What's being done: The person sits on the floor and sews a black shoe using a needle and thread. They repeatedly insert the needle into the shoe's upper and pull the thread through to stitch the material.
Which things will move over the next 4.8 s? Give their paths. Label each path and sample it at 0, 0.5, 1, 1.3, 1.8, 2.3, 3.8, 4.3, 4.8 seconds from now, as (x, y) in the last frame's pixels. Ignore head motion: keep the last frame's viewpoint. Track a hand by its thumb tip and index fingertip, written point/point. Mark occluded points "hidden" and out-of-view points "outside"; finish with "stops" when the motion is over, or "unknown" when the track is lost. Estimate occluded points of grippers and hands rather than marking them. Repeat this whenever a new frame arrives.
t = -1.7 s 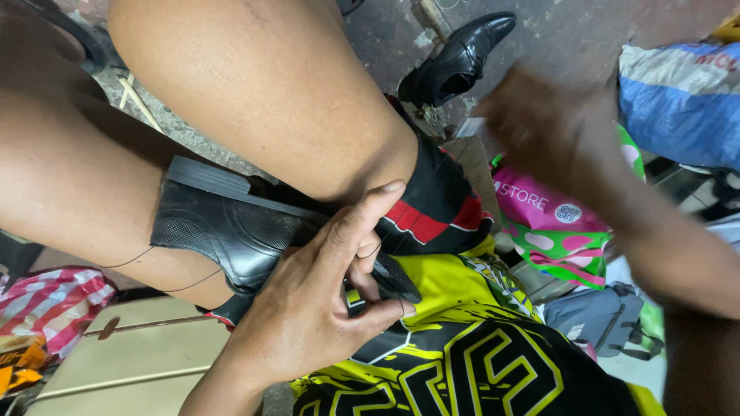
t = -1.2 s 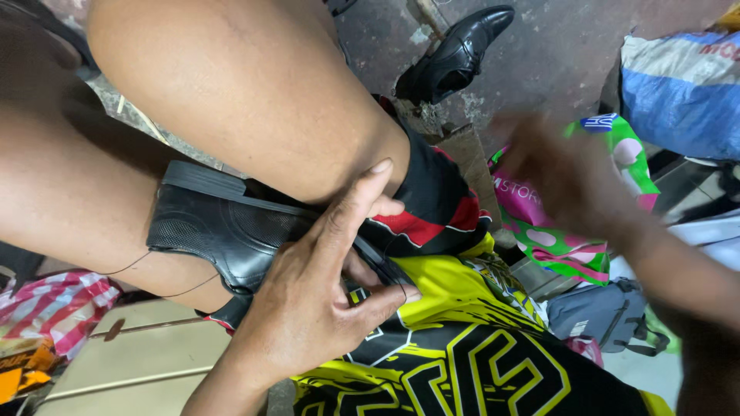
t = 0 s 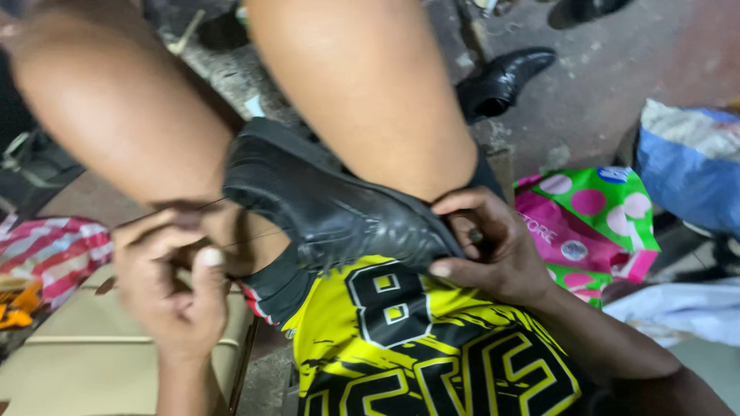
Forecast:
black leather shoe: (335, 208) (337, 201) (329, 204) (347, 206) (362, 192) (321, 218) (307, 230) (321, 229) (319, 220)
wooden-handled stitching awl: (474, 236) (474, 232) (470, 232) (474, 239) (482, 234) (524, 202) (505, 179) (382, 314) hidden
thin black thread: (220, 208) (211, 201) (193, 212) (223, 203) (234, 197) (216, 194) (206, 219) (196, 212) (196, 212)
left hand: (222, 245)/(199, 239) (179, 244)/(147, 290) (269, 251)/(270, 237) (302, 248)/(316, 227) (310, 239)/(311, 226) (295, 258)/(308, 233) (323, 329)/(318, 293) (315, 313)/(315, 265) (330, 306)/(325, 230)
right hand: (434, 271)/(437, 212) (443, 263)/(450, 213) (436, 271)/(439, 216) (437, 278)/(433, 215) (465, 278)/(444, 211) (530, 197)/(521, 215) (520, 202)/(495, 186) (419, 312)/(389, 298) (430, 304)/(397, 289)

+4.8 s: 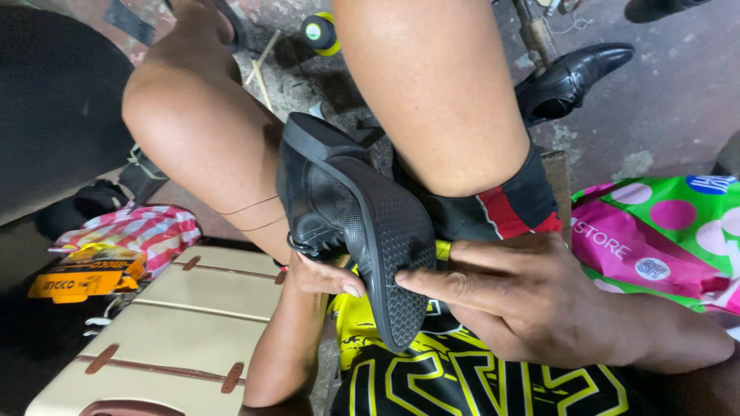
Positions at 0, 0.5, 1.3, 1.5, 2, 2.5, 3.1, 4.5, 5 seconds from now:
black leather shoe: (349, 214) (353, 210) (339, 201) (339, 202) (343, 199) (358, 200) (377, 193) (357, 208) (354, 209)
thin black thread: (249, 207) (249, 207) (249, 207) (249, 207) (249, 207) (249, 202) (225, 196) (234, 188) (233, 193)
left hand: (358, 296)/(356, 224) (403, 281)/(402, 242) (417, 254)/(410, 230) (418, 255)/(423, 233) (399, 265)/(405, 239) (221, 231)/(230, 237) (287, 248)/(279, 241) (379, 230)/(385, 213) (375, 230)/(382, 221)
right hand: (446, 298)/(410, 278) (478, 274)/(439, 249) (483, 259)/(445, 225) (473, 246)/(446, 224) (481, 258)/(455, 219) (499, 226)/(466, 213) (509, 220)/(484, 211) (502, 267)/(463, 221) (479, 257)/(449, 215)

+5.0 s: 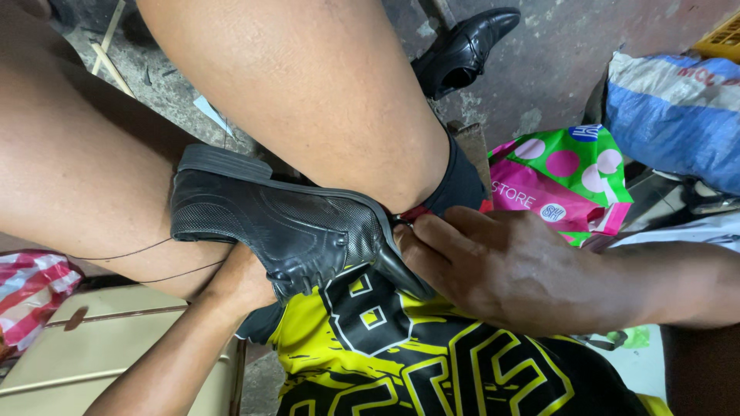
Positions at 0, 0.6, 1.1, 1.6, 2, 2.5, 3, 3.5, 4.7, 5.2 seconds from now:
black leather shoe: (295, 228) (290, 227) (294, 229) (293, 232) (290, 243) (290, 245) (287, 251) (290, 244) (272, 237) (267, 239)
wooden-handled stitching awl: (402, 221) (412, 224) (419, 227) (436, 240) (449, 251) (450, 260) (338, 375) (323, 367) hidden (393, 222)
thin black thread: (133, 251) (129, 248) (136, 246) (152, 243) (135, 258) (125, 272) stops
left hand: (323, 246)/(329, 234) (311, 255)/(316, 226) (307, 258)/(309, 216) (296, 256)/(298, 216) (275, 292)/(288, 242) (315, 339)/(298, 253) (287, 337)/(274, 245) (295, 320)/(272, 220) (369, 281)/(343, 250) (359, 292)/(342, 251)
right hand: (445, 269)/(408, 232) (444, 257)/(423, 231) (430, 244)/(457, 225) (449, 216)/(510, 186) (442, 305)/(418, 234) (452, 293)/(425, 251) (401, 354)/(355, 365) (385, 358)/(339, 365) (427, 290)/(393, 247) (435, 269)/(404, 238)

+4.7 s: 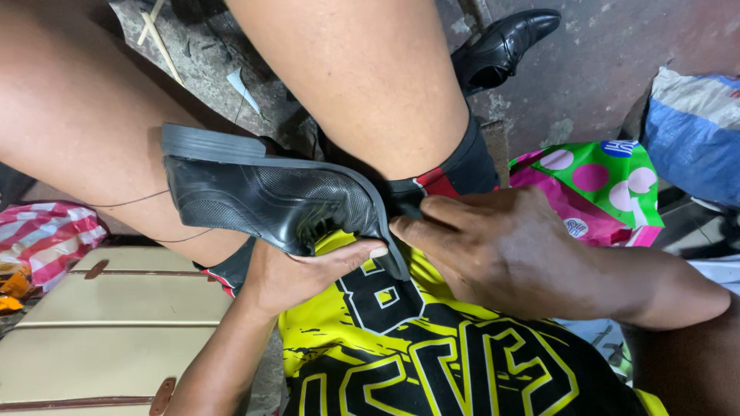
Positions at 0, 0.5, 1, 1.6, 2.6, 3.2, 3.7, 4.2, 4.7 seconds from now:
black leather shoe: (287, 199) (282, 198) (308, 189) (332, 188) (306, 191) (300, 198) (291, 208) (317, 188) (301, 175)
wooden-handled stitching awl: hidden (406, 194) hidden hidden (408, 197) (410, 195) (417, 208) hidden hidden
thin black thread: (133, 201) (133, 201) (155, 208) (90, 215) (130, 193) (135, 194) (151, 200) (167, 192) (207, 186)
left hand: (377, 253)/(354, 221) (366, 259)/(354, 218) (81, 264)/(66, 269) (163, 279)/(174, 278) (332, 229)/(343, 204) (314, 230)/(327, 196) (298, 231)/(303, 196) (351, 280)/(335, 234) (438, 220)/(435, 205)
right hand: (434, 266)/(405, 219) (443, 244)/(416, 210) (447, 214)/(427, 200) (462, 217)/(445, 209) (460, 258)/(429, 207) (438, 233)/(426, 213) (434, 225)/(491, 200) (466, 226)/(528, 200) (456, 208)/(514, 186)

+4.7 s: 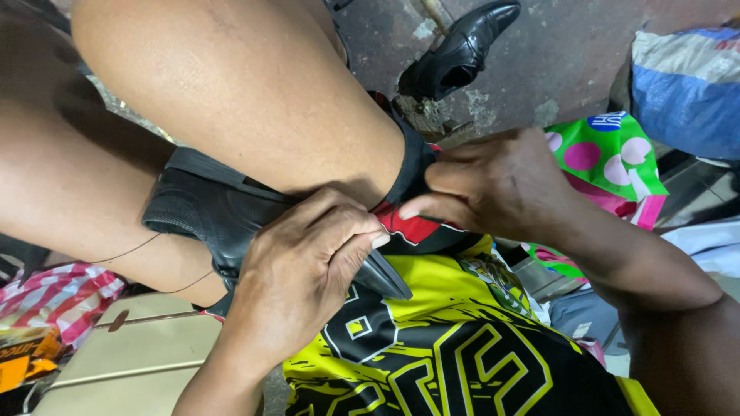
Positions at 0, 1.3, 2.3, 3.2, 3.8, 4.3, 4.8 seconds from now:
black leather shoe: (237, 220) (239, 218) (237, 232) (243, 224) (265, 226) (278, 226) (264, 242)
wooden-handled stitching awl: hidden (401, 255) (380, 178) (393, 259) (408, 234) (414, 235) (402, 250)
thin black thread: (127, 251) (125, 245) (112, 256) (117, 253) (137, 250) (180, 265) (150, 277)
left hand: (379, 241)/(373, 228) (327, 254)/(332, 241) (391, 293)/(351, 175) (369, 273)/(342, 182) (223, 293)/(192, 327) (79, 290)/(74, 290) (247, 267)/(261, 249)
right hand: (408, 223)/(464, 193) (420, 261)/(407, 256) (421, 181)/(425, 176) (413, 250)/(380, 215) (376, 286)/(365, 217) (384, 277)/(378, 219) (383, 299)/(363, 221)

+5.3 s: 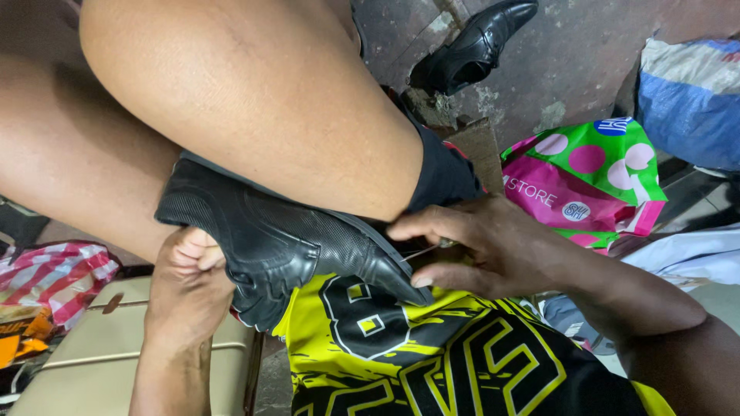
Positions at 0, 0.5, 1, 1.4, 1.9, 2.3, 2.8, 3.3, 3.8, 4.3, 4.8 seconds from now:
black leather shoe: (283, 240) (275, 251) (279, 257) (280, 248) (276, 279) (277, 254) (293, 259) (299, 250) (278, 247) (243, 263) (260, 257)
wooden-handled stitching awl: (439, 244) (401, 186) (352, 169) (460, 228) (397, 303) (340, 354) (328, 408) outside outside outside (234, 407)
left hand: (259, 258)/(244, 266) (262, 274)/(268, 234) (243, 289)/(259, 257) (267, 345)/(269, 253) (290, 321)/(275, 243) (239, 296)/(231, 216) (245, 292)/(250, 208) (251, 282)/(255, 201) (240, 282)/(248, 197) (240, 309)/(253, 221) (217, 292)/(218, 208)
right hand: (425, 280)/(405, 233) (388, 194)/(395, 213) (321, 176)/(349, 200) (424, 247)/(416, 239) (372, 382)/(370, 343) outside/(296, 377) (365, 393)/(330, 398) (324, 410)/outside outside outside (265, 401)/(222, 401)

